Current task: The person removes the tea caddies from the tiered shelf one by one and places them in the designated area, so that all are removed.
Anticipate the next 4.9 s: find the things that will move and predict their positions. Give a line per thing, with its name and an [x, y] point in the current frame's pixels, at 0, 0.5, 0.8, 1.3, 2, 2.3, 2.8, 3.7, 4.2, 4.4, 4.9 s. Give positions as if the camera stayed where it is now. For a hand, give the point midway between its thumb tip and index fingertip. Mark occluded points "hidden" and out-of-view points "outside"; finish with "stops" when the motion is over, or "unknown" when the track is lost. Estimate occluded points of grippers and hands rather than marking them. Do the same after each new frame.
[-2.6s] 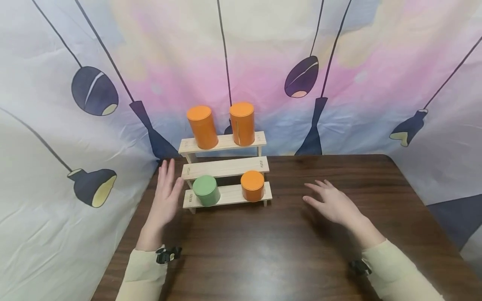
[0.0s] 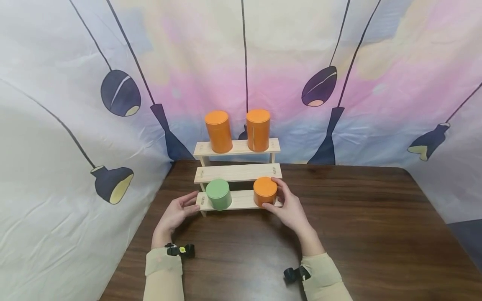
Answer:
short orange tea caddy: [265, 191] [265, 191] [265, 191] [265, 191] [265, 191] [266, 191] [271, 192] [305, 188] stops
right hand: [261, 192] [259, 192] [260, 192] [259, 192] [260, 192] [261, 192] [265, 192] [302, 187] stops

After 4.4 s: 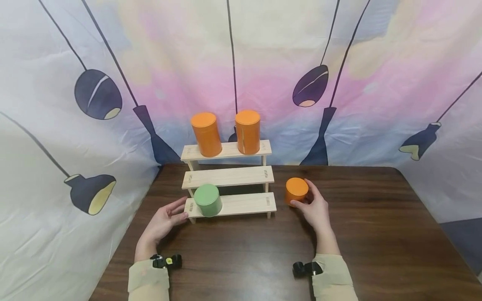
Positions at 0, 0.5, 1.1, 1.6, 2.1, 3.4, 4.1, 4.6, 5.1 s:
right hand: [294, 190] [297, 192] [296, 189] [295, 190] [295, 189] [294, 189] [298, 186] [299, 181] [293, 178]

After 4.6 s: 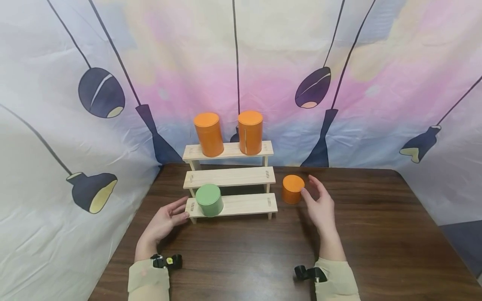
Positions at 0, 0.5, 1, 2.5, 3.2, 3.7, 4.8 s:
right hand: [301, 182] [295, 179] [252, 190] [204, 201] stops

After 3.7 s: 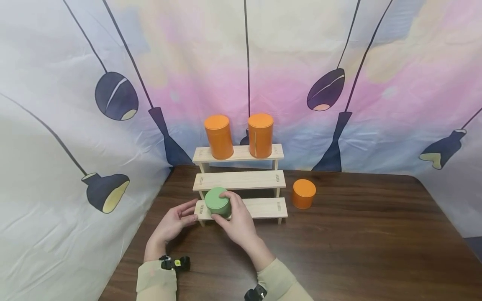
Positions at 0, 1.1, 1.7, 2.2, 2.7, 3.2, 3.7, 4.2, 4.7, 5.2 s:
short green tea caddy: [218, 202] [221, 202] [222, 203] [224, 203] [225, 204] [227, 205] [246, 207] [302, 185] [330, 184] [339, 188]
right hand: [210, 206] [212, 206] [214, 204] [216, 204] [217, 205] [219, 207] [239, 205] [299, 183] [330, 181] [338, 184]

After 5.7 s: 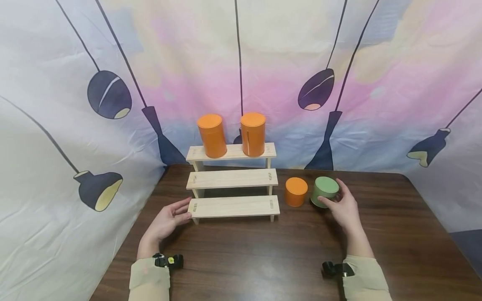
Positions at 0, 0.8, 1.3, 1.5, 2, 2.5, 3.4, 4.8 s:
short green tea caddy: [325, 191] [319, 193] [319, 193] [319, 193] [319, 192] [319, 193] [319, 194] [313, 194]

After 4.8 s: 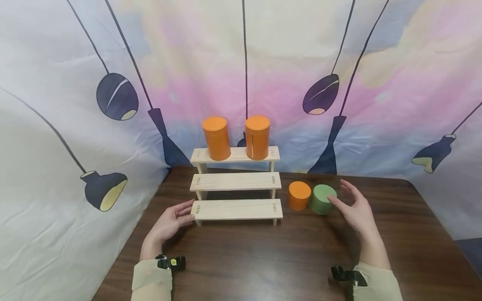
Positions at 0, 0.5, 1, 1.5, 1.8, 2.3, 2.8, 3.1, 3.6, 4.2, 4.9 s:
right hand: [330, 188] [330, 184] [303, 169] [272, 154] [263, 144] [257, 129] [250, 129] stops

